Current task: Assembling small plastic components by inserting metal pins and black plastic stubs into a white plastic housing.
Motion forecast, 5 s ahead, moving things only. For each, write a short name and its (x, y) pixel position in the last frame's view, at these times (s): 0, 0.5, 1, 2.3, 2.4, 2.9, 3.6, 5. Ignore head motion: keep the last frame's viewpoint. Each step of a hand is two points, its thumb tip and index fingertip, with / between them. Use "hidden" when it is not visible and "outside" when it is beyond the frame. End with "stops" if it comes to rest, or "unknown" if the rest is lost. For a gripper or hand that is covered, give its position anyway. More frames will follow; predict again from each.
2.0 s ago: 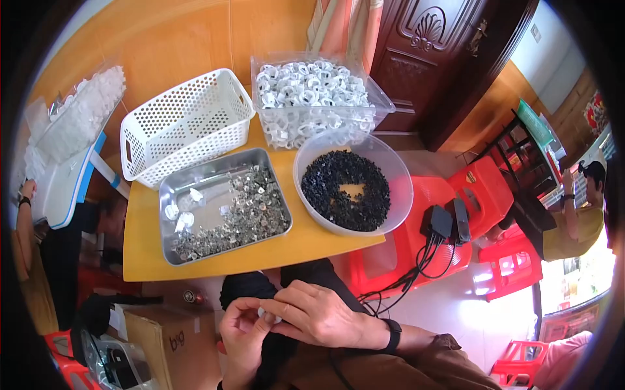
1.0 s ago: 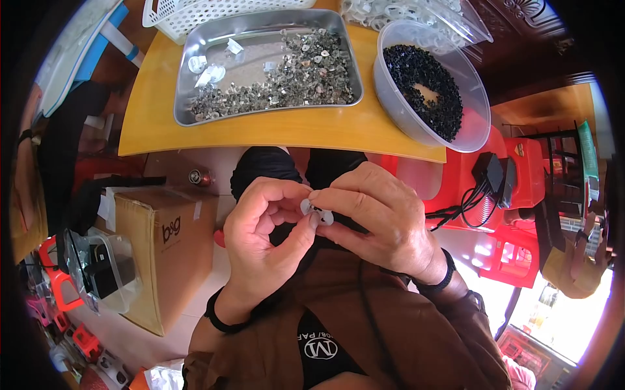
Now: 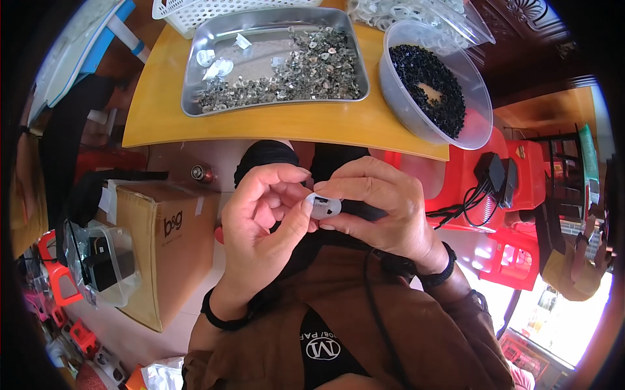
round white plastic housing: (323, 207) (332, 232) (336, 208) hidden hidden hidden hidden (300, 180)
left hand: (312, 204)/(303, 175) (328, 221)/(325, 201) (300, 199)/(294, 169) (363, 260)/(352, 233) (361, 271)/(351, 244) (359, 281)/(360, 259) (288, 234)/(278, 221) (279, 181)/(295, 154)
right hand: (329, 218)/(322, 188) (334, 240)/(329, 214) (339, 220)/(335, 186) (340, 285)/(332, 273) (332, 309)/(320, 294) (308, 327)/(312, 303) (300, 212)/(297, 188) (313, 191)/(292, 154)

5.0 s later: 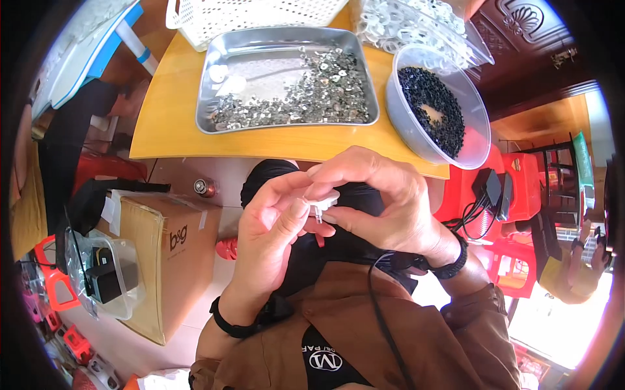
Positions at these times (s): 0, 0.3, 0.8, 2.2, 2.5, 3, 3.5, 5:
round white plastic housing: (320, 201) (332, 207) (328, 211) (308, 204) (304, 203) (295, 202) (297, 202) (311, 193)
left hand: (301, 202)/(313, 175) (331, 229)/(318, 183) (330, 234)/(313, 188) (315, 224)/(296, 185) (311, 223)/(292, 184) (304, 222)/(284, 184) (305, 221)/(287, 183) (324, 212)/(321, 202)
right hand: (332, 211)/(317, 177) (381, 190)/(388, 172) (373, 99)/(366, 90) (334, 92)/(334, 88) (332, 85)/(329, 76) (316, 92)/(309, 87) (319, 84)/(316, 81) (344, 220)/(342, 204)

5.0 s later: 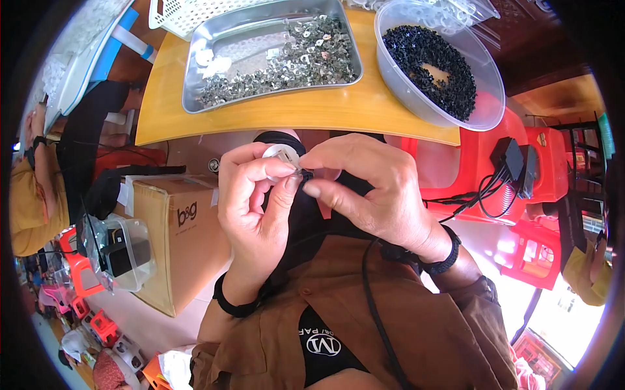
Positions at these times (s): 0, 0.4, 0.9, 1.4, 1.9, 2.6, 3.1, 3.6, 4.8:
round white plastic housing: (280, 159) (295, 178) (302, 182) (311, 186) (321, 185) (322, 192) (321, 188) (306, 192) (307, 175)
small metal pin: (298, 174) (320, 176) (316, 181) (313, 178) (322, 184) (322, 192) (322, 189) hidden hidden
left hand: (296, 178)/(289, 167) (315, 199)/(280, 164) (319, 198)/(284, 160) (328, 199)/(308, 167) (331, 202)/(317, 160) (320, 195)/(323, 173) (318, 195)/(318, 171) (301, 187)/(303, 169) (302, 188)/(292, 149)
right hand: (315, 186)/(309, 168) (335, 174)/(332, 160) (329, 179)/(327, 165) (328, 174)/(325, 167) (336, 185)/(337, 180) (341, 195)/(343, 189) (337, 196)/(336, 189) (474, 101)/(474, 88) (440, 92)/(440, 79)

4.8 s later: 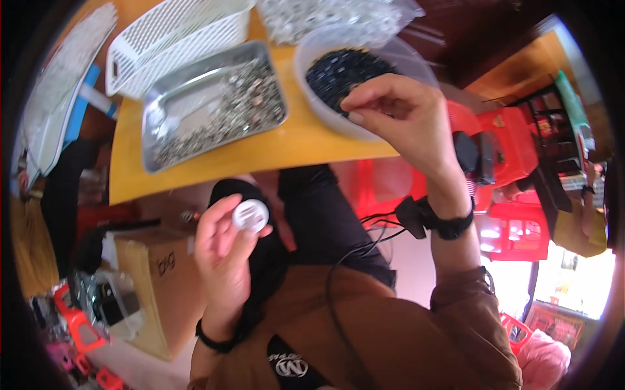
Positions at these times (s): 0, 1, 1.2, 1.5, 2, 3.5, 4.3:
round white plastic housing: (250, 216) (277, 236) (275, 233) (270, 225) (262, 219) (263, 223) (272, 232)
left hand: (246, 229)/(234, 196) (271, 241)/(280, 227) (270, 242)/(278, 224) (274, 242)/(275, 228) (270, 236)/(264, 230) (272, 235)/(264, 220) (282, 247)/(259, 214)
right hand: (355, 113)/(351, 101) (280, 242)/(274, 226) (281, 234)/(277, 222) (280, 233)/(277, 219) (281, 233)/(276, 222) (283, 231)/(280, 222) (282, 233)/(275, 226)

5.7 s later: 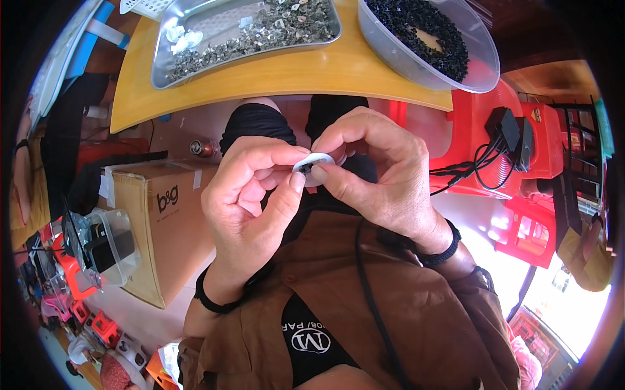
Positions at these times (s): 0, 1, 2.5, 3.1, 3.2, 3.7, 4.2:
round white plastic housing: (313, 169) (318, 165) (318, 161) (328, 156) (333, 157) (315, 148) (316, 154)
small black plastic stub: (306, 169) (307, 168) (308, 163) (309, 155) (309, 154) (309, 147) hidden
left hand: (299, 176)/(301, 151) (297, 171)/(300, 156) (309, 176)/(301, 154) (306, 173)/(310, 158) (309, 172)/(314, 160) (308, 161)/(302, 139) (305, 166)/(298, 150)
right hand: (317, 169)/(323, 150) (324, 165)/(323, 152) (320, 163)/(322, 142) (334, 166)/(331, 147) (335, 165)/(336, 150) (328, 158)/(332, 128) (321, 158)/(328, 141)

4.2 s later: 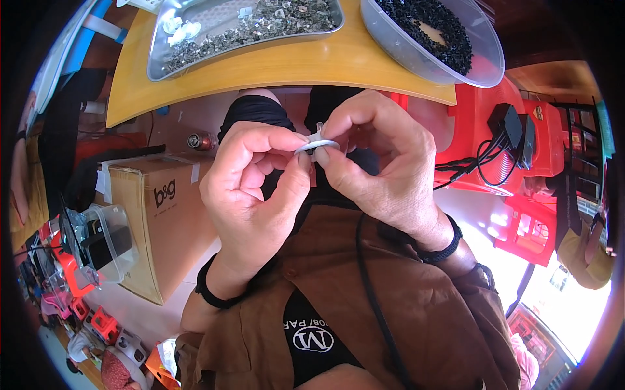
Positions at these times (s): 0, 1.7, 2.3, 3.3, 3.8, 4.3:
round white plastic housing: (317, 146) (316, 135) (312, 141) (314, 144) (304, 144) (276, 151)
left hand: (306, 158)/(299, 142) (299, 144)/(302, 117) (314, 153)/(303, 125) (281, 142)/(308, 123) (274, 144)/(300, 123) (280, 152)/(274, 130)
right hand: (323, 150)/(331, 133) (320, 132)/(323, 111) (318, 135)/(323, 120) (317, 177)/(319, 116) (305, 172)/(300, 114) (289, 165)/(272, 129)

